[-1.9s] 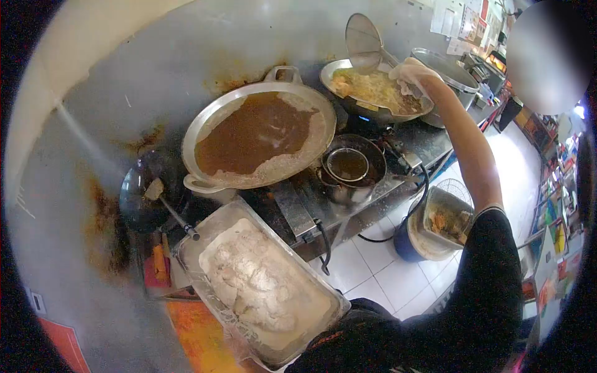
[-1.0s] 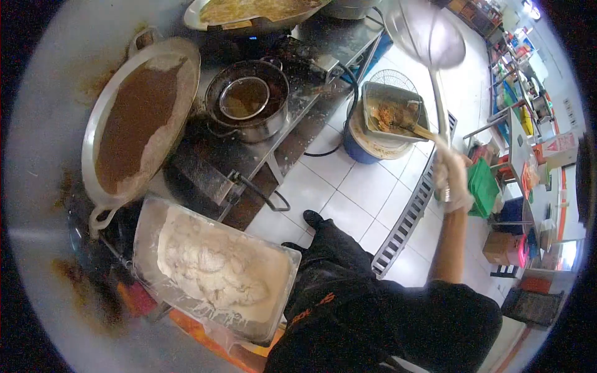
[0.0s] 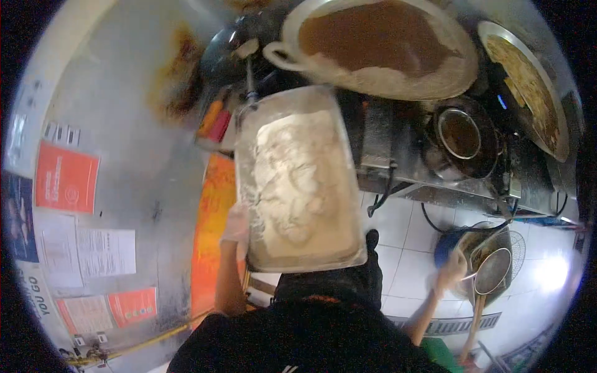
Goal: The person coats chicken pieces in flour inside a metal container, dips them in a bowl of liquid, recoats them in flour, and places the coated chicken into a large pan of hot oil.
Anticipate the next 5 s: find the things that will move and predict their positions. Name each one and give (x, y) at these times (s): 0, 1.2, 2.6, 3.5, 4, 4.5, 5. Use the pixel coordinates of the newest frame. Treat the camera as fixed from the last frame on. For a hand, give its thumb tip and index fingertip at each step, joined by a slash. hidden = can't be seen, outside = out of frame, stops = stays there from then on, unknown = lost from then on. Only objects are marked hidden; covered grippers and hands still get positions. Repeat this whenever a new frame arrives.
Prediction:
large long-handled metal skimmer: (491, 271) (479, 268) stops
small fine-mesh strainer: (460, 133) (460, 133) (403, 26) (323, 40) (437, 25) (481, 141) (457, 5)
left hand: (249, 210)/(247, 208) (232, 193)/(232, 191) (188, 213)/(186, 207) (172, 208)/(168, 200) (183, 190)/(181, 181) (197, 181)/(197, 167) (184, 189)/(183, 179)
right hand: (452, 252)/(453, 253) (467, 181)/(470, 206) (434, 62)/(438, 56) (347, 40)/(366, 65) (469, 75)/(472, 110) (467, 223)/(471, 211) (479, 65)/(481, 51)

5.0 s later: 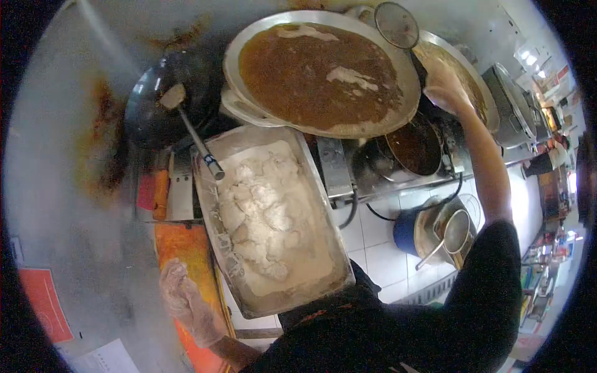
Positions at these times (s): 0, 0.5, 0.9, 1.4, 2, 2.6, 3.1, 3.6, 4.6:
small fine-mesh strainer: (396, 25) (318, 40) (291, 63) (279, 82) (393, 53) (434, 139) (456, 115) (372, 29) (298, 99)
left hand: (189, 281)/(181, 269) (184, 298)/(179, 290) (182, 300)/(175, 291) (188, 293)/(180, 284) (195, 276)/(189, 263) (202, 265)/(198, 250) (196, 273)/(189, 262) (198, 279)/(194, 270) (201, 286)/(194, 279)
right hand: (431, 84)/(432, 72) (359, 63)/(365, 59) (344, 79)/(352, 88) (360, 98)/(366, 113) (443, 119)/(439, 138) (442, 211)/(440, 203) (463, 197)/(461, 190) (417, 71)/(419, 68) (377, 118)/(387, 130)

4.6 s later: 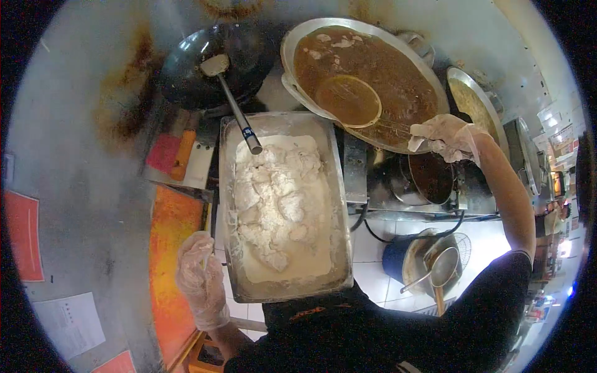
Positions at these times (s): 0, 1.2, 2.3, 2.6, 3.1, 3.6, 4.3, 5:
small fine-mesh strainer: (349, 101) (401, 92) (456, 171) (445, 80) (388, 63) (340, 90) (372, 66) (429, 169)
left hand: (215, 256)/(210, 247) (305, 236)/(302, 224) (264, 243)/(265, 228) (254, 243)/(253, 231) (224, 263)/(220, 251) (224, 270)/(216, 257) (263, 259)/(257, 238) (305, 241)/(307, 234)
right hand: (419, 138)/(423, 151) (453, 163)/(445, 161) (447, 238)/(453, 227) (479, 159)/(476, 143) (436, 116)/(433, 111) (403, 117)/(406, 133) (432, 116)/(429, 133) (440, 226)/(441, 222)

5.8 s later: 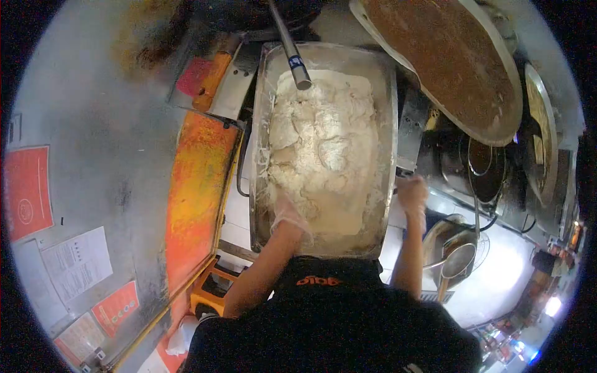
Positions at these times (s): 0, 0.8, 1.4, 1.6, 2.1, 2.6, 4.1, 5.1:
flour-coated chicken piece: hidden hidden hidden hidden hidden hidden (352, 154) (378, 178)
flour-coated chicken piece: hidden hidden hidden hidden hidden hidden (310, 172) (304, 158)
left hand: (286, 182)/(301, 178) (301, 183)/(305, 190) (301, 141)/(304, 145) (281, 151)/(304, 148) (329, 192)/(323, 189) (310, 152)/(311, 148) (308, 180)/(305, 159) (306, 162)/(289, 148)
right hand: (401, 175)/(405, 182) (414, 180)/(416, 176) (327, 106)/(333, 102) (343, 121)/(342, 119) (328, 189)/(330, 183) (322, 126)/(323, 116) (352, 172)/(355, 152) (391, 182)/(389, 172)

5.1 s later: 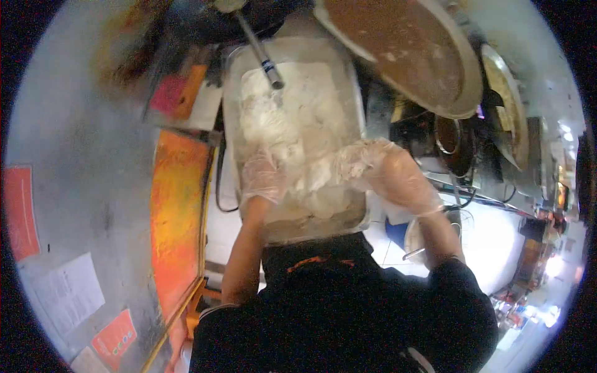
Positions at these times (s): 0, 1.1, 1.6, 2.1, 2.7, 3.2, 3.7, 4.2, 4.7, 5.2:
flour-coated chicken piece: (353, 162) (384, 127) (411, 34) (398, 46) hidden hidden hidden hidden hidden hidden
flour-coated chicken piece: hidden hidden hidden hidden (324, 164) (328, 179) (413, 105) (457, 95) (453, 88) hidden
flour-coated chicken piece: hidden hidden hidden hidden hidden hidden hidden hidden (316, 135) (333, 152)
flour-coated chicken piece: (280, 159) (290, 148) (296, 156) (279, 170) (284, 175) (291, 181) hidden hidden hidden (284, 162)
left hand: (282, 162)/(264, 151) (297, 160)/(282, 152) (299, 167)/(283, 156) (282, 179)/(270, 169) (287, 180)/(280, 170) (302, 186)/(287, 163) (272, 176)/(269, 161) (275, 188)/(272, 177) (283, 177)/(272, 169) (298, 169)/(285, 154)
right hand: (365, 163)/(362, 154) (419, 123)/(412, 106) (419, 32)/(413, 25) (360, 179)/(354, 169) (310, 174)/(317, 160) (324, 189)/(317, 175) (468, 111)/(461, 81) (482, 98)/(486, 84) (318, 144)/(319, 139) (318, 161)/(321, 144)

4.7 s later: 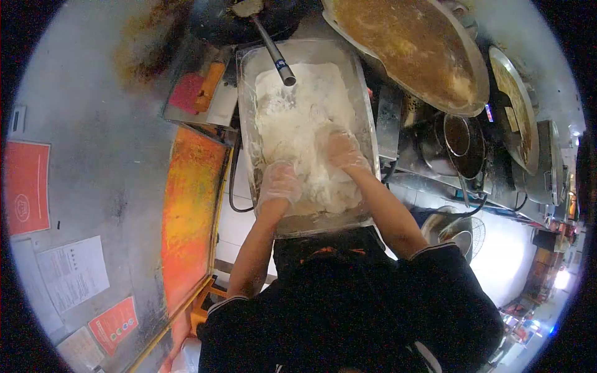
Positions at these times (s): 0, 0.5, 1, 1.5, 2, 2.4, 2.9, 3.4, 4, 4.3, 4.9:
flour-coated chicken piece: (328, 135) (343, 149) (336, 163) (429, 83) (404, 69) hidden hidden hidden hidden hidden hidden
flour-coated chicken piece: hidden hidden hidden hidden hidden (317, 111) (337, 143) (330, 154) (486, 78) (470, 76) hidden
flour-coated chicken piece: hidden (296, 156) (275, 152) (291, 157) (284, 163) (284, 162) (290, 156) (269, 138) (284, 156) (291, 165) (303, 180)
left hand: (295, 172)/(284, 165) (309, 163)/(297, 149) (286, 156)/(273, 144) (292, 171)/(282, 153) (289, 165)/(280, 164) (295, 170)/(278, 165) (307, 162)/(291, 147) (278, 139)/(267, 122) (284, 121)/(277, 109) (287, 126)/(281, 108) (302, 183)/(291, 174)
right hand: (330, 143)/(332, 139) (329, 157)/(331, 141) (341, 167)/(340, 162) (447, 92)/(445, 75) (421, 101)/(414, 94) (314, 119)/(318, 111) (319, 163)/(321, 153) (337, 171)/(336, 163) (492, 76)/(491, 64) (493, 74)/(488, 65) (337, 188)/(340, 184)

